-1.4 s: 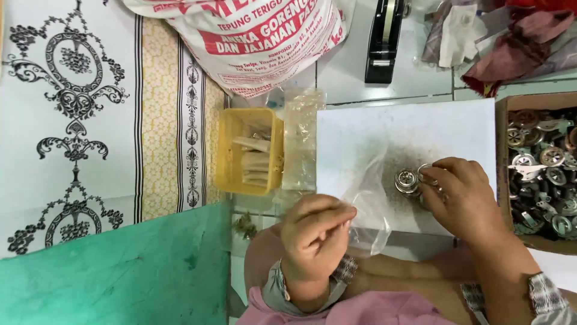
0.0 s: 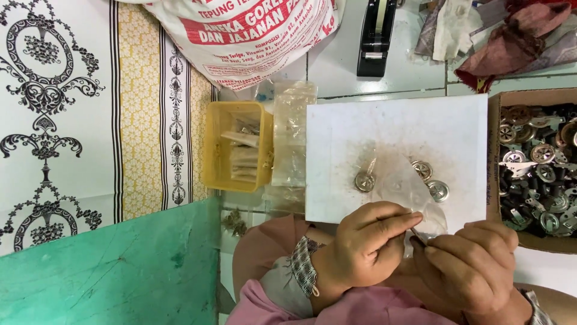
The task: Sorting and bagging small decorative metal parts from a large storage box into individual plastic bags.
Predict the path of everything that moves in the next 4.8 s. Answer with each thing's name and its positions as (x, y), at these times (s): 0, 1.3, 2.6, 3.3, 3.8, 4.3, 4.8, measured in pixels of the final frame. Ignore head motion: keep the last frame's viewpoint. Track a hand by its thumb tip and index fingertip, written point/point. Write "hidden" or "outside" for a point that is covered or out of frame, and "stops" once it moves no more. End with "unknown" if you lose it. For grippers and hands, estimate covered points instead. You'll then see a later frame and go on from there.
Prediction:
clear plastic bag: (403, 194) (333, 187) (403, 200) stops
silver wheel-shaped metal part: (364, 181) (329, 185) (340, 170) stops
left hand: (396, 225)/(414, 216) (309, 203)/(305, 181) (351, 210)/(355, 201) (354, 210)/(360, 203) (359, 208)/(364, 201) (362, 201)/(368, 192) (369, 199)/(376, 187)
right hand: (422, 245)/(433, 254) (419, 182)/(425, 161) stops

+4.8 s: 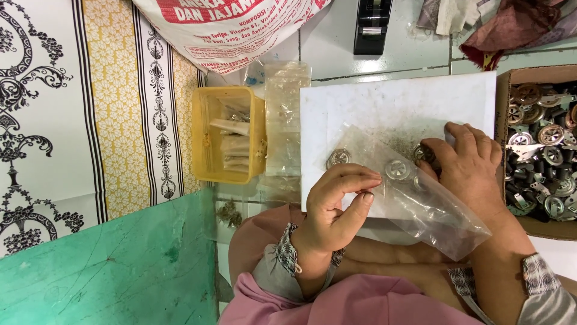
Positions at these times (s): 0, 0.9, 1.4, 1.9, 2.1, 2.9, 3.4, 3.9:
clear plastic bag: (408, 193) (410, 193) (411, 191) (411, 191) (410, 192) (397, 198) (391, 180) (382, 170)
silver wheel-shaped metal part: (339, 160) (341, 159) (341, 158) (340, 157) (341, 159) (338, 161) (324, 153) (312, 151)
left hand: (369, 193)/(376, 180) (380, 190)/(387, 177) (381, 189)/(389, 176) (380, 187)/(389, 172) (380, 186)/(388, 171) (390, 189)/(393, 166) (375, 172)/(372, 145) (363, 162)/(361, 139)
right hand: (420, 168)/(427, 143) (420, 167)/(428, 142) (419, 167)/(428, 142) (419, 166)/(428, 143) (419, 168)/(429, 143) (402, 177)/(404, 158) (444, 155)/(445, 155) (449, 191)/(443, 175)

